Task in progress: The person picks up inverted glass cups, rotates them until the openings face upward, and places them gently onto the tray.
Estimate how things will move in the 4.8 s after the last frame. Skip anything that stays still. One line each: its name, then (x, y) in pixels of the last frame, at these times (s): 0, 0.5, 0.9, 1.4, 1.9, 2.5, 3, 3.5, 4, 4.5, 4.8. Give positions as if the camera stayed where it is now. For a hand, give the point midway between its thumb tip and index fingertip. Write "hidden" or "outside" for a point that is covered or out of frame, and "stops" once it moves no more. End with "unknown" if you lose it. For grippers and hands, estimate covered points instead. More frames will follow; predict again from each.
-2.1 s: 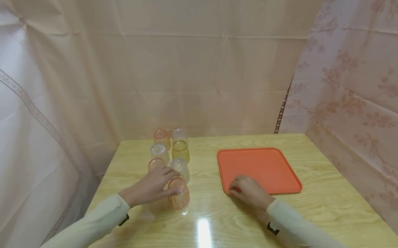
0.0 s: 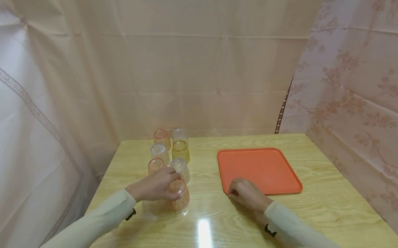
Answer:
pink glass cup: (179, 195) (183, 193) (187, 190) (191, 188) (195, 186) (199, 186) (202, 183) (206, 184) (210, 179) (224, 170) (229, 167)
left hand: (180, 188) (184, 187) (187, 185) (189, 183) (191, 185) (195, 185) (196, 184) (199, 183) (201, 184) (203, 188) (206, 188)
right hand: (229, 196) (230, 196) (230, 196) (230, 196) (229, 196) (225, 191) (222, 185) (221, 185) (222, 178) (234, 168) (239, 166)

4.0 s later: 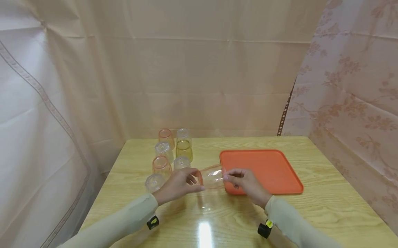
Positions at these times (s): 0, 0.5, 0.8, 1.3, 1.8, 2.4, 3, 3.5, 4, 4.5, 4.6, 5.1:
pink glass cup: (212, 177) (226, 169) (231, 166) (236, 163) (242, 161) (246, 158) (251, 156) (257, 154) (266, 152) (273, 151) (274, 151) (276, 151)
left hand: (203, 181) (205, 185) (208, 186) (211, 188) (218, 188) (223, 193) stops
right hand: (224, 177) (236, 167) (241, 165) (245, 163) (249, 163) (253, 161) (257, 159) (262, 156) (269, 154) (275, 152) (277, 153) (279, 153)

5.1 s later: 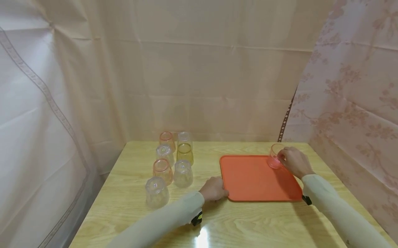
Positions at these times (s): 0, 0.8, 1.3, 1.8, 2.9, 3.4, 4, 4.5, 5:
left hand: (226, 196) (226, 196) (226, 196) (225, 195) (226, 195) (225, 194) (223, 193) (219, 189) (205, 183)
right hand: (280, 159) (282, 157) (279, 156) (274, 162) (246, 188) (237, 199) (234, 202) stops

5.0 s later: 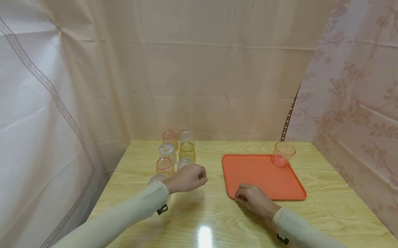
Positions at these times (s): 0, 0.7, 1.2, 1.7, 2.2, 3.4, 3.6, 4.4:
clear faceted glass cup: (158, 183) (158, 183) (158, 183) (159, 190) (159, 190) (160, 191) (163, 190) (172, 189)
left hand: (206, 181) (177, 180) (164, 185) (163, 184) (163, 185) (163, 187) (164, 185) (173, 185)

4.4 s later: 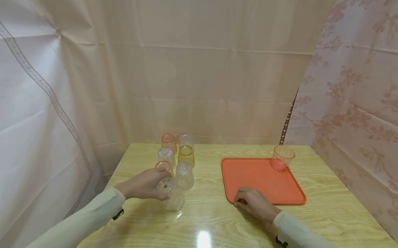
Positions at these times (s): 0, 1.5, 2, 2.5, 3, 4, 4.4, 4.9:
clear faceted glass cup: (171, 193) (189, 190) (196, 188) (202, 187) (207, 186) (214, 184) (221, 181) (231, 176)
left hand: (172, 189) (190, 184) (196, 182) (200, 181) (204, 182) (207, 183) (206, 183) (207, 190)
right hand: (234, 204) (235, 204) (233, 204) (228, 196) (224, 191) (226, 184) (233, 181) (241, 176)

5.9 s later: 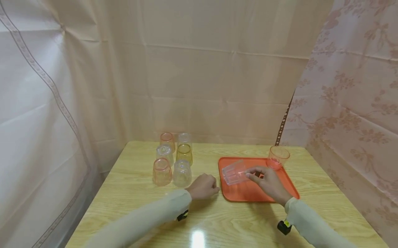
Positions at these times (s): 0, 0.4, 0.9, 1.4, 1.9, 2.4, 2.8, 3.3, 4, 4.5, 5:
clear faceted glass cup: (236, 173) (239, 172) (243, 172) (250, 171) (261, 172) (271, 173) (276, 173) (281, 173) (284, 174) stops
right hand: (245, 174) (248, 173) (253, 174) (259, 173) (268, 174) (277, 174) (280, 173) (284, 173) (285, 175) (285, 174) (280, 173)

